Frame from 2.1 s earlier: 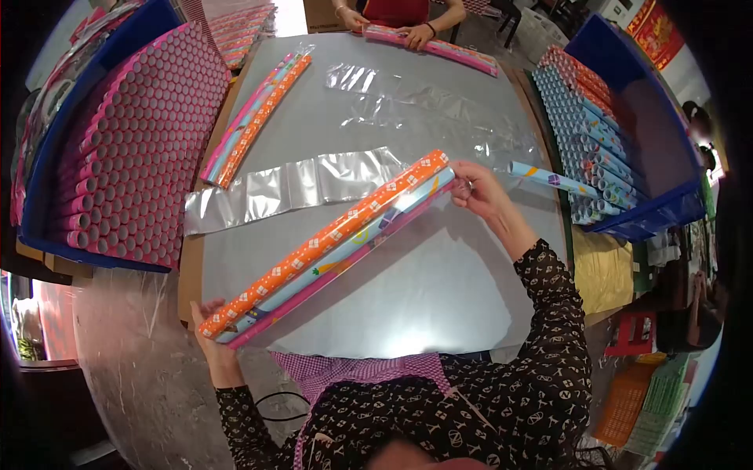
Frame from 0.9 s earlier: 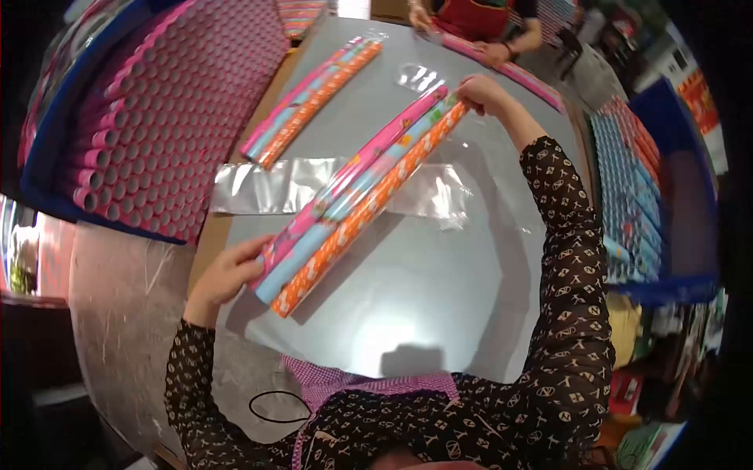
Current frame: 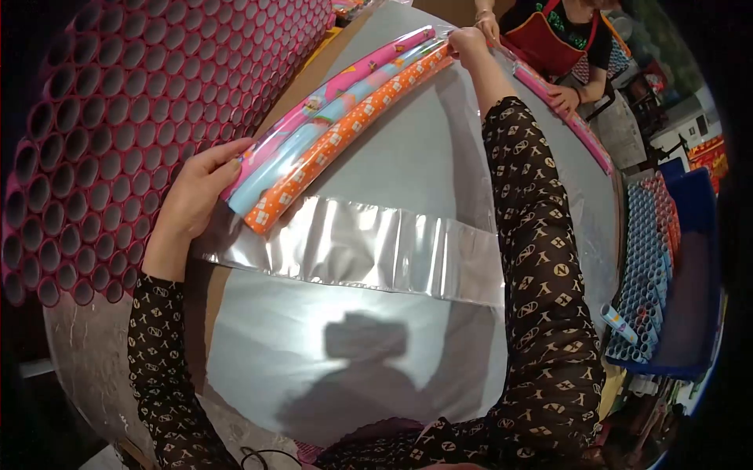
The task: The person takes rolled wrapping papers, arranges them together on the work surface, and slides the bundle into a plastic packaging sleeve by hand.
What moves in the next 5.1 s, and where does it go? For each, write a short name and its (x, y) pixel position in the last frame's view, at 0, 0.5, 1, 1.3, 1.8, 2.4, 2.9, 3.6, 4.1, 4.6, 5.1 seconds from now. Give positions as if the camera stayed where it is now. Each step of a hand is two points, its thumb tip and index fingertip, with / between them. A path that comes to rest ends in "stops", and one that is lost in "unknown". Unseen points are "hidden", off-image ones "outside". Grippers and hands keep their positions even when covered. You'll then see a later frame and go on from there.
sleeved bundle of pink, blue and orange wrapping paper rolls: (333, 121) (338, 111) (365, 120) (380, 145) (382, 144) (393, 141) (391, 141) (427, 146) (453, 174) stops
left hand: (239, 164)/(250, 146) (247, 148)/(257, 129) (264, 156)/(277, 138) (288, 186)/(299, 166) (310, 170)/(309, 133) (371, 214)/(359, 146) (368, 209)/(354, 138) (369, 211)/(364, 137) (441, 273)/(443, 235) unknown
right hand: (449, 43)/(451, 48) (457, 49)/(456, 47) (485, 49)/(483, 54) (476, 62)/(474, 67) (469, 63)/(467, 66) (466, 63)/(463, 65) (450, 65)/(456, 67) (585, 224)/(569, 197) (511, 413)/(504, 403) (489, 429)/(482, 419) (467, 417)/(462, 410)

